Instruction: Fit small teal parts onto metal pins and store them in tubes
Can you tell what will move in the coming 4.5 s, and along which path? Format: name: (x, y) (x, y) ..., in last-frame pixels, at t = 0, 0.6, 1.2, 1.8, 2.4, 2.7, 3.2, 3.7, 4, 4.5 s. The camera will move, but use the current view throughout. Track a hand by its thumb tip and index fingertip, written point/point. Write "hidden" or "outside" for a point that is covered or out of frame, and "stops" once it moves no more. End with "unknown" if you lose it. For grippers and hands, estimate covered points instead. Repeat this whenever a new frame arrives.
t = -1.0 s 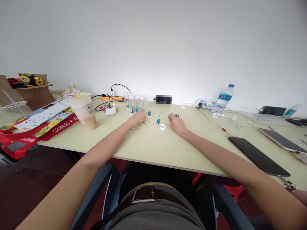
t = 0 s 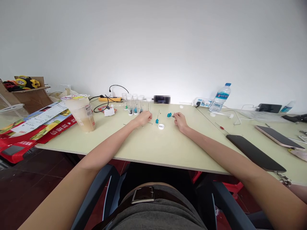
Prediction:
left hand: (148, 120)/(150, 121) (143, 120)/(145, 120) (150, 121)/(151, 123) (164, 132)/(162, 129) (148, 120)/(148, 122) (160, 126)/(161, 126) (158, 126)/(158, 130) (160, 118)/(158, 117) (157, 117)/(157, 115) (157, 118)/(156, 118)
right hand: (173, 112)/(176, 116) (167, 116)/(168, 119) (169, 115)/(170, 118) (167, 118)/(168, 120) (168, 120)/(169, 121) (168, 119)/(170, 120) (168, 119)/(170, 120) (170, 115)/(170, 117) (167, 118)/(165, 119) (165, 120)/(164, 121)

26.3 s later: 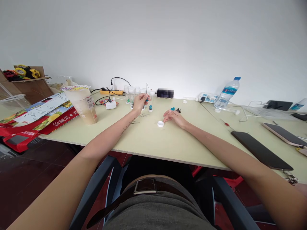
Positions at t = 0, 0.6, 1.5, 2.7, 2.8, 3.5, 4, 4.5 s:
teal part with metal pin: (147, 100) (157, 113) (157, 116) (167, 111) stops
thin metal pin: (156, 123) (156, 123) (156, 123) (156, 123) (156, 124) (154, 120) (148, 117) (146, 116)
left hand: (148, 93)/(150, 97) (160, 109)/(159, 112) (160, 112)/(161, 115) (158, 122)/(159, 118) (157, 124)/(158, 120) (149, 120)/(150, 119) (144, 118)/(146, 118) (144, 119)/(143, 114)
right hand: (170, 110)/(165, 117) (170, 110)/(164, 117) (180, 112)/(179, 109) (166, 113)/(164, 116) stops

